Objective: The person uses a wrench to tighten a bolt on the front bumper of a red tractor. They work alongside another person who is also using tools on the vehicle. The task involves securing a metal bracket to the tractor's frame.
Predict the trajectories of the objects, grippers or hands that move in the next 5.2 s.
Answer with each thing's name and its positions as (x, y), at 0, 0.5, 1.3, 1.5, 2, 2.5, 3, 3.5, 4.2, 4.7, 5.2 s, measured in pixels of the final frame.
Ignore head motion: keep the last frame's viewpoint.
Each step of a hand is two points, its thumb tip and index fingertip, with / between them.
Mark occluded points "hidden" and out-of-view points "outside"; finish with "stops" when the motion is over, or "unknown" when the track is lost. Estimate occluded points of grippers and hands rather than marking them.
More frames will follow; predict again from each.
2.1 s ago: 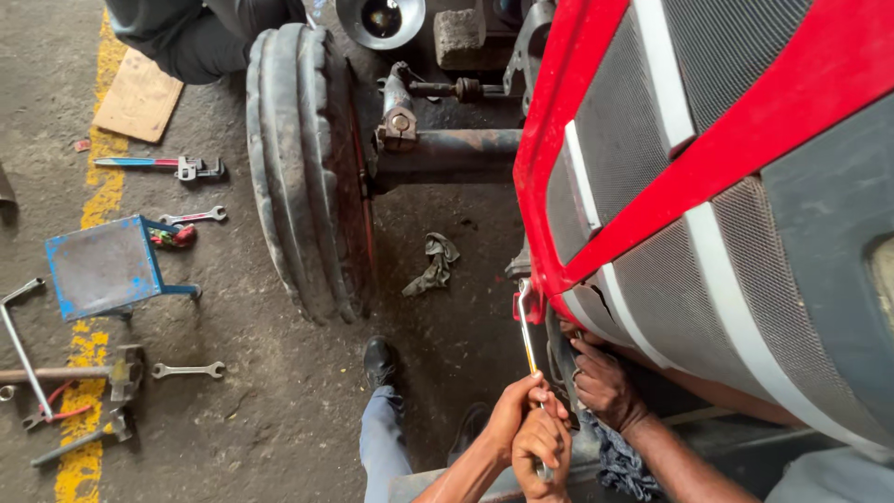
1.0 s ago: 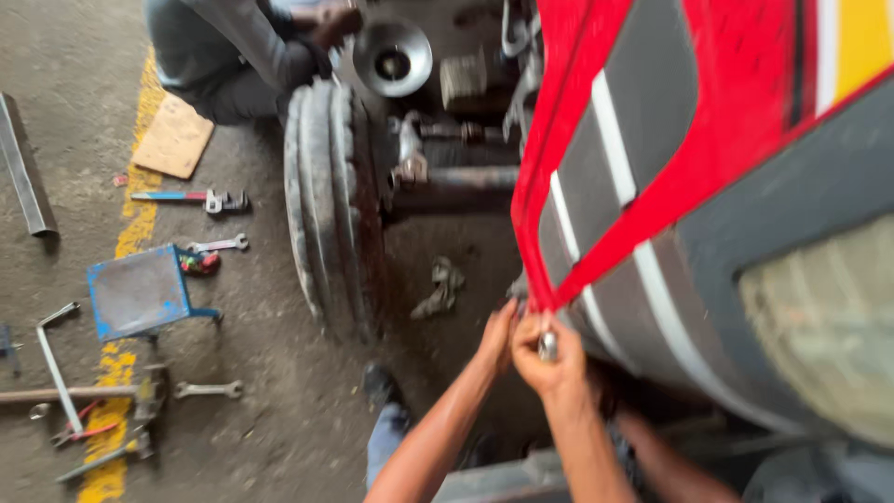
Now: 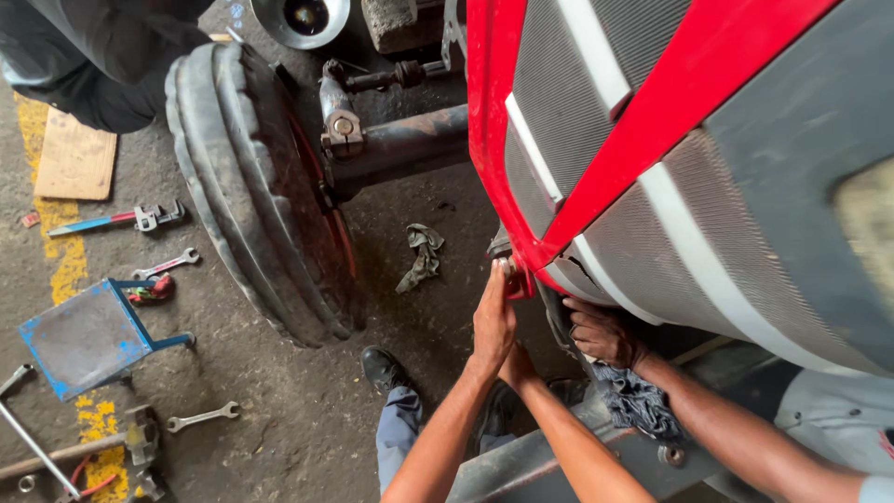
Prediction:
long ring spanner with yellow band: (506, 319) (490, 286) (497, 297) (500, 309) (523, 332) (529, 361) (546, 343) (538, 339) (493, 337) (502, 313) (486, 289)
left hand: (501, 303)/(498, 265) (513, 311)/(500, 267) (477, 306)/(485, 305) (487, 323)/(495, 338) (530, 376)/(548, 403) (509, 372)/(531, 381) (553, 349)/(573, 375) (544, 328)/(560, 349) (483, 298)/(474, 256) (496, 298)/(483, 262) (504, 296)/(491, 265)
right hand: (484, 337)/(490, 314) (504, 302)/(491, 279) (473, 288)/(481, 307) (480, 307)/(487, 327) (513, 336)/(518, 354) (543, 378)/(532, 391) (582, 347)/(583, 336) (558, 357)/(557, 373) (488, 356)/(486, 352) (486, 306)/(481, 290) (473, 288)/(471, 280)

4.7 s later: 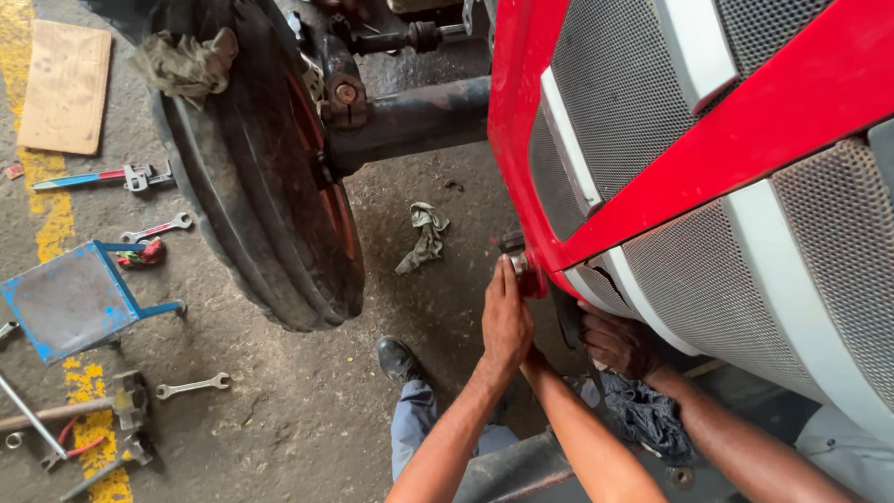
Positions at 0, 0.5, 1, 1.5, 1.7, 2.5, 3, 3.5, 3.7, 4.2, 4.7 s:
long ring spanner with yellow band: (517, 314) (501, 286) (492, 276) (495, 279) (497, 286) (517, 361) outside outside outside outside outside
left hand: (514, 299)/(504, 259) (523, 297)/(511, 262) (494, 290)/(493, 282) (495, 295)/(494, 284) (507, 306)/(504, 301) outside outside outside outside outside outside
right hand: (498, 304)/(493, 286) (486, 285)/(484, 275) (486, 277)/(482, 280) (485, 280)/(484, 290) (488, 289)/(488, 295) (502, 384)/(504, 387) outside unknown

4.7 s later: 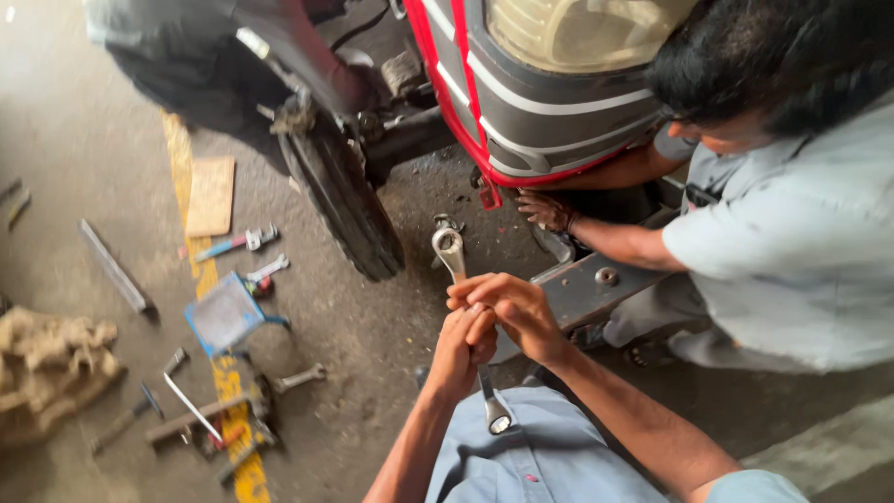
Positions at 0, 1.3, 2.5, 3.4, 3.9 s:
long ring spanner with yellow band: (474, 335) (459, 307) (439, 253) (446, 218) (459, 231)
left hand: (477, 301)/(481, 326) (421, 263)/(420, 247) (418, 214)/(408, 194) (455, 221)/(445, 197) (447, 223)/(442, 212)
right hand: (509, 307)/(474, 300) (478, 342)/(474, 335) (452, 279)/(457, 280) (460, 227)/(454, 214) (463, 232)/(460, 229)

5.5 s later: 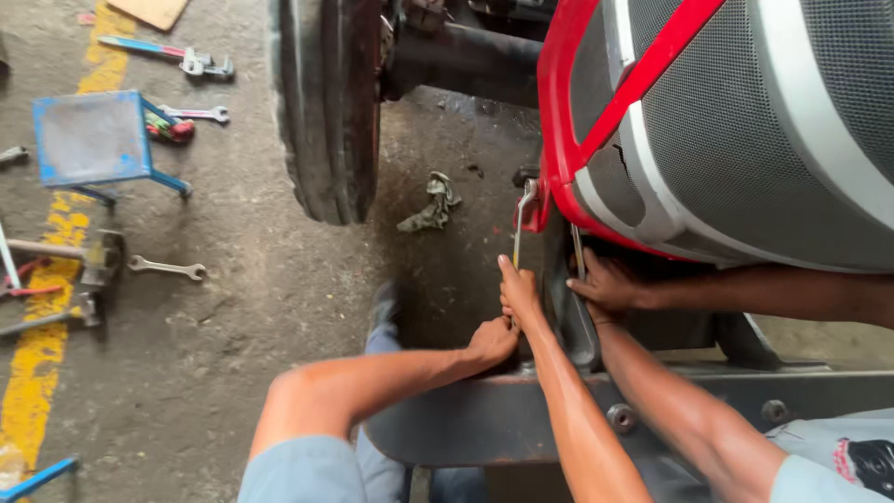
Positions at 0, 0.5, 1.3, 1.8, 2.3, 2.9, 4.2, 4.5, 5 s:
long ring spanner with yellow band: (515, 261) (525, 270) (513, 309) (546, 330) (536, 341) (513, 342) (523, 286) (516, 306) (535, 264)
plain silver ring spanner: (580, 263) (580, 263) (580, 263) (580, 263) (580, 263) (580, 263) (580, 263) (580, 263) (739, 296)
left hand: (522, 321)/(512, 337) (549, 351)/(529, 360) (556, 424)/(540, 413) (554, 406)/(540, 406) (543, 395)/(540, 347) (532, 379)/(525, 342) (521, 301)/(507, 291) (525, 319)/(510, 313) (548, 276)/(561, 263)
right hand: (503, 257)/(511, 285) (516, 269)/(511, 283) (499, 319)/(506, 325) (547, 364)/(549, 335) (544, 377)/(550, 344) (534, 379)/(535, 358) (540, 307)/(533, 298) (619, 229)/(639, 213) (646, 233)/(657, 220)

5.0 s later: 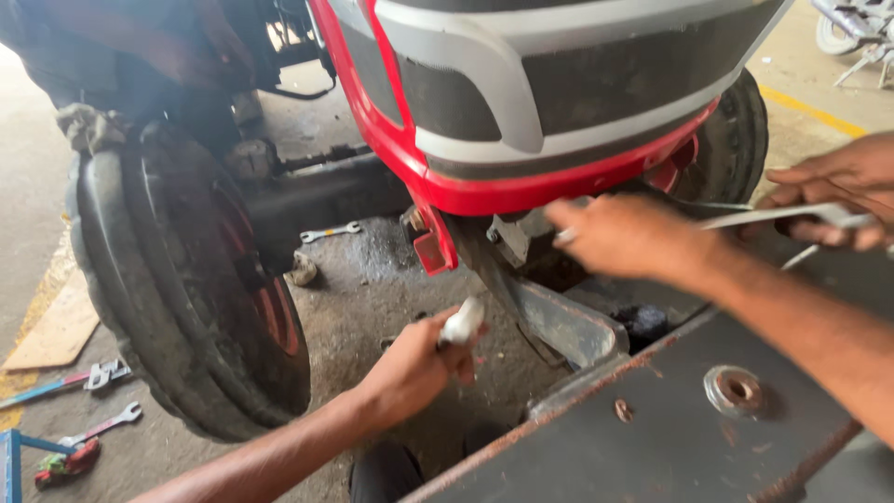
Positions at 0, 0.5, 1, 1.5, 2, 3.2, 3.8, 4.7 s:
long ring spanner with yellow band: (450, 338) (462, 316) (374, 348) (412, 341) (406, 339) (377, 341) (413, 346) (434, 315)
plain silver ring spanner: (712, 224) (578, 269) (509, 265) (557, 243) (542, 268) (529, 272) (540, 261) (530, 268)
left hand: (473, 343)/(487, 323) (474, 318)/(478, 311) (386, 282)/(395, 280) (418, 274)/(431, 266) (421, 275)/(430, 264) (419, 301)/(435, 302) (456, 301)/(471, 301) (474, 253)/(483, 244)
right hand: (563, 240)/(567, 224) (485, 316)/(465, 287) (486, 279)/(501, 284) (538, 254)/(550, 265) (499, 255)/(490, 252) (493, 264)/(483, 256) (499, 262)/(482, 235) (502, 257)/(491, 246)

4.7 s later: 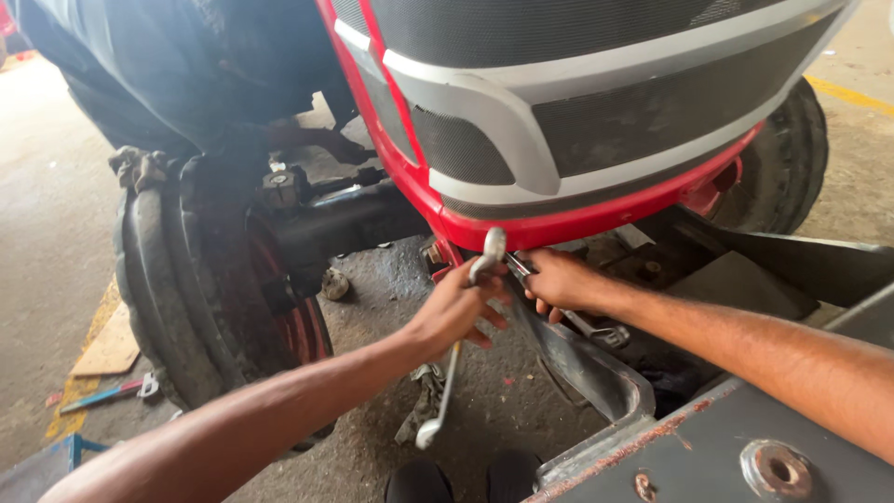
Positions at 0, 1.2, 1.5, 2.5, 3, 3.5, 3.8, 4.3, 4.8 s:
long ring spanner with yellow band: (458, 347) (449, 391) (443, 412) (433, 357) (427, 362) (422, 367) (430, 363) (447, 368) (447, 372)
plain silver ring spanner: (556, 298) (557, 305) (558, 292) (578, 303) (571, 297) (558, 295) (568, 290) (574, 292) (559, 296)
left hand: (497, 283)/(507, 273) (490, 370)/(507, 324) (485, 381)/(498, 360) (432, 308)/(432, 290) (436, 307)/(442, 305) (433, 309)/(441, 304) (435, 310)/(439, 298) (438, 306)/(435, 295) (438, 305)/(429, 289)
right hand: (530, 283)/(518, 270) (533, 290)/(518, 264) (545, 284)/(536, 282) (570, 303)/(563, 304) (550, 284)/(528, 273) (536, 281)/(528, 273) (548, 284)/(523, 266) (542, 281)/(535, 286) (546, 289)/(526, 263)

